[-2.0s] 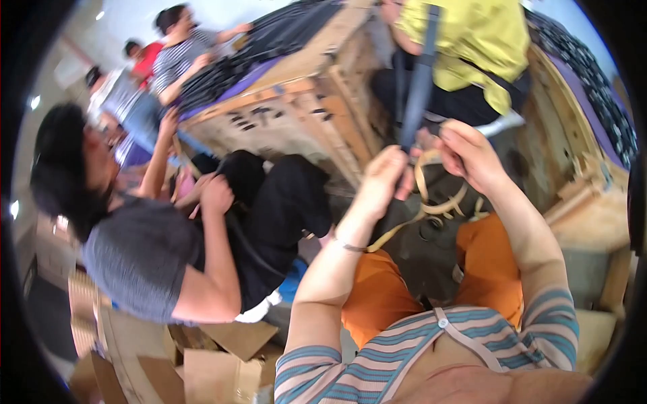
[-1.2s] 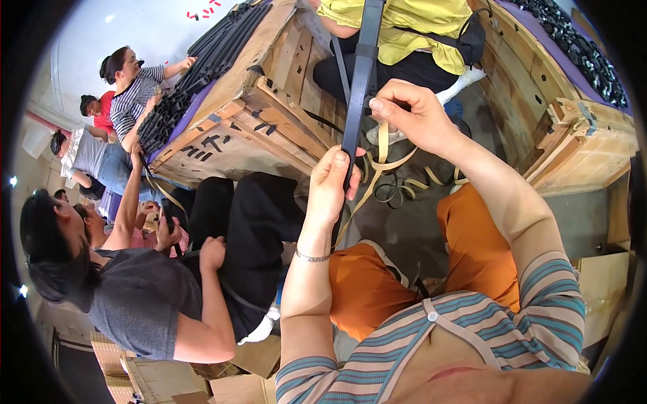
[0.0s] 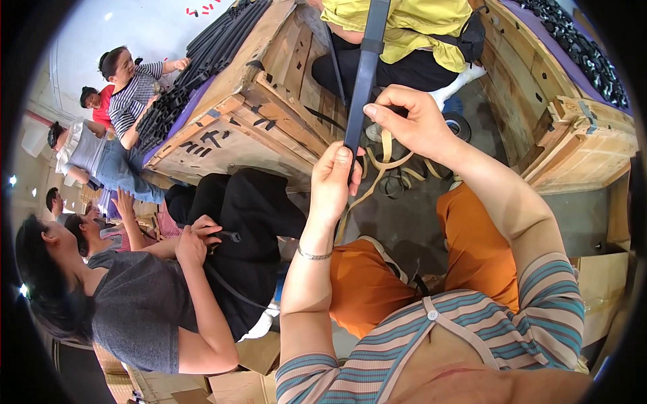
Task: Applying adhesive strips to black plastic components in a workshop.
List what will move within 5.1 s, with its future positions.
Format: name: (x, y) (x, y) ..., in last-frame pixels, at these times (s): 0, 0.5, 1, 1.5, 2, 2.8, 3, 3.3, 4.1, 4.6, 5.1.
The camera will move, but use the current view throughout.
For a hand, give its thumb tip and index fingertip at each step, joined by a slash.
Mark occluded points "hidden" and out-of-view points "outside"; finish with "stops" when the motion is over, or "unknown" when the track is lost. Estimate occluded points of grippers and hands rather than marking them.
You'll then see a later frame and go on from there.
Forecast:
long black plastic strip: (359, 101) (356, 91) (347, 82) (349, 84) (301, 95) (308, 90) (309, 90) (318, 94) (334, 94) (347, 99) (402, 78)
black foam tape with yellow backing: (386, 139) (387, 133) (397, 128) (403, 131) (390, 118) (392, 111) (403, 108) (408, 115) (359, 126) (314, 106) (380, 100)
left hand: (344, 145)/(362, 152) (341, 138)/(356, 156) (338, 133)/(354, 140) (330, 131)/(361, 134) (297, 143)/(325, 138) (313, 124)/(327, 127) (303, 133)/(331, 136) (306, 137)/(345, 152) (326, 127)/(357, 157) (332, 126)/(350, 159) (376, 135)/(414, 170)
right hand: (369, 112)/(380, 119) (368, 106)/(373, 111) (379, 100)/(377, 108) (379, 103)/(379, 111) (378, 110)/(380, 112) (391, 110)/(398, 108) (395, 102)/(396, 102) (390, 101)/(392, 103) (357, 105)/(358, 106) (331, 103)/(328, 105) (402, 45)/(389, 53)

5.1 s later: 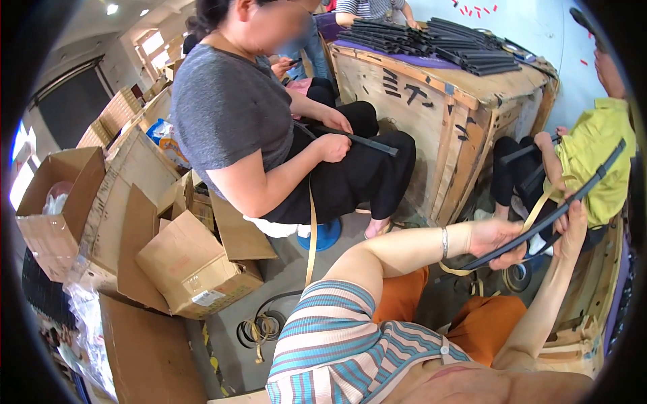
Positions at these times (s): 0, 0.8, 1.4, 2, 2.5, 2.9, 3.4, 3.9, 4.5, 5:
long black plastic strip: (561, 211) (569, 199) (531, 176) (527, 172) (537, 180) (521, 187) (529, 182) (535, 185) stops
black foam tape with yellow backing: (539, 207) (547, 235) (503, 240) (501, 239) (505, 237) (507, 237) (520, 224) (521, 228) stops
left hand: (523, 219)/(521, 257) (517, 232)/(509, 253) (507, 214)/(507, 220) (507, 212)/(500, 220) (513, 221)/(506, 229) (504, 219)/(498, 228) (499, 208)/(496, 223) (502, 213)/(498, 228) stops
right hand: (575, 198)/(565, 193) (572, 209)/(559, 202) (516, 229)/(509, 238) (515, 232)/(512, 239) (525, 233)/(521, 239) (520, 231)/(516, 238) (532, 209)/(530, 216) stops

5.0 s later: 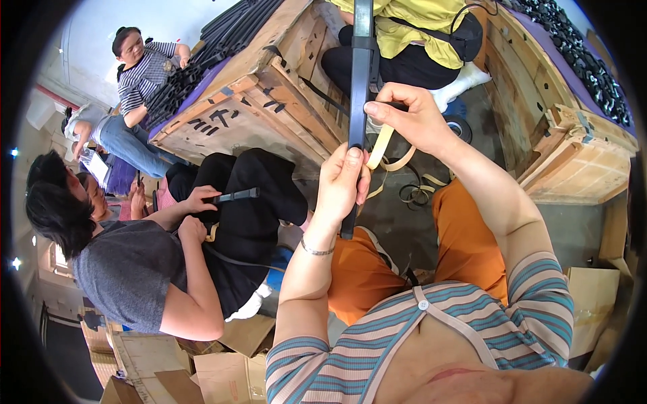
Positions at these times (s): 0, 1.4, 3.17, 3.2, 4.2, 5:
long black plastic strip: (360, 86) (335, 85) (314, 101) (314, 100) (315, 105) (348, 106)
black foam tape with yellow backing: (383, 139) (376, 134) (376, 143) (377, 143) (385, 146) (367, 150)
left hand: (354, 146)/(367, 160) (342, 153)/(354, 142) (331, 153)/(318, 140) (332, 155)/(320, 141) (315, 151)/(336, 143) (326, 162)/(363, 170)
right hand: (368, 108)/(381, 116) (376, 118)/(390, 125) (375, 126)/(390, 134) (375, 125)/(390, 133) (386, 131)/(404, 137) (364, 147)/(355, 138)

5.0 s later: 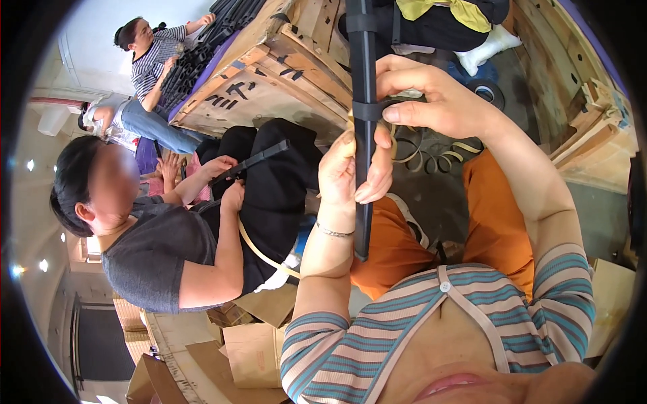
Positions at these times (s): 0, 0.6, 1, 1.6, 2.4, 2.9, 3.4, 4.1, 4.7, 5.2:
long black plastic strip: (363, 69) (346, 68) (289, 83) (332, 67) (346, 65) (428, 45) (344, 73) (351, 85) (359, 76) (355, 63)
black foam tape with yellow backing: (389, 116) (388, 128) (375, 104) (321, 86) (324, 88) (370, 53) (390, 98) (379, 122) (384, 127) (385, 123)
left hand: (343, 131)/(384, 140) (341, 126)/(376, 129) (319, 161)/(344, 181) (342, 131)/(339, 148) (349, 135)/(343, 149) (393, 142)/(437, 160) (371, 119)/(376, 116) (369, 123)/(378, 126) (351, 123)/(382, 115) (352, 126)/(379, 117)
right hand: (385, 114)/(375, 103) (373, 104)/(378, 117) (373, 89)/(373, 102) (345, 96)/(327, 100) (358, 106)/(335, 101) (417, 27)/(394, 33) (405, 84)/(407, 96) (384, 116)/(393, 123) (376, 109)/(383, 114) (375, 108)/(389, 114)

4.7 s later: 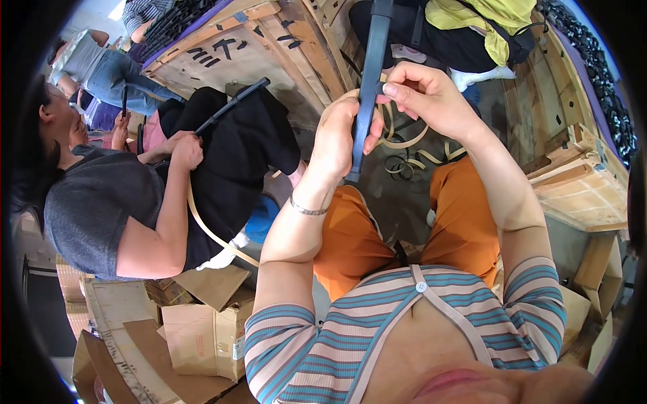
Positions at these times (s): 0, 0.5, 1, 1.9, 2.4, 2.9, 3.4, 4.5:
long black plastic strip: (375, 56) (376, 42) (377, 45) (382, 41) (398, 29) (406, 49) (396, 45) (386, 44)
black foam tape with yellow backing: (388, 109) (388, 107) (384, 111) (391, 131) (395, 131) (393, 112) (386, 110) (386, 108)
left hand: (354, 98)/(384, 99) (353, 101)/(381, 100) (354, 100)/(382, 102) (361, 101)/(379, 116) (375, 112)/(394, 120) (364, 94)/(385, 111) (367, 100)/(372, 102) (353, 94)/(368, 96)
right hand: (386, 89)/(389, 97) (383, 89)/(393, 99) (380, 90)/(394, 101) (371, 99)/(389, 111) (379, 104)/(383, 110) (392, 75)/(401, 91) (394, 73)/(397, 95) (386, 79)/(391, 95)

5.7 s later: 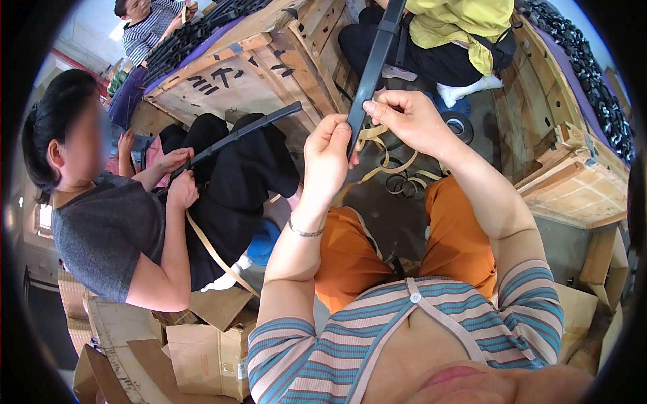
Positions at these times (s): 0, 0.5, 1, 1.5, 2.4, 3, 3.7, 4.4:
long black plastic strip: (375, 63) (375, 60) (378, 50) (376, 54) (374, 61) (351, 55) (286, 52) (278, 85)
black foam tape with yellow backing: (374, 133) (373, 135) (373, 134) (372, 125) (374, 135) (385, 138) (374, 133) (356, 135)
left hand: (345, 122)/(358, 123) (343, 122)/(357, 123) (342, 123)/(356, 122) (342, 120)/(356, 121) (346, 125)/(359, 128) (331, 133)/(353, 142) (292, 126)/(325, 118) (287, 130)/(308, 135)
right hand: (368, 108)/(383, 123) (368, 105)/(374, 120) (366, 107)/(374, 121) (375, 102)/(379, 116) (367, 105)/(376, 119) (383, 116)/(389, 134) (361, 111)/(373, 132) (340, 117)/(353, 133)

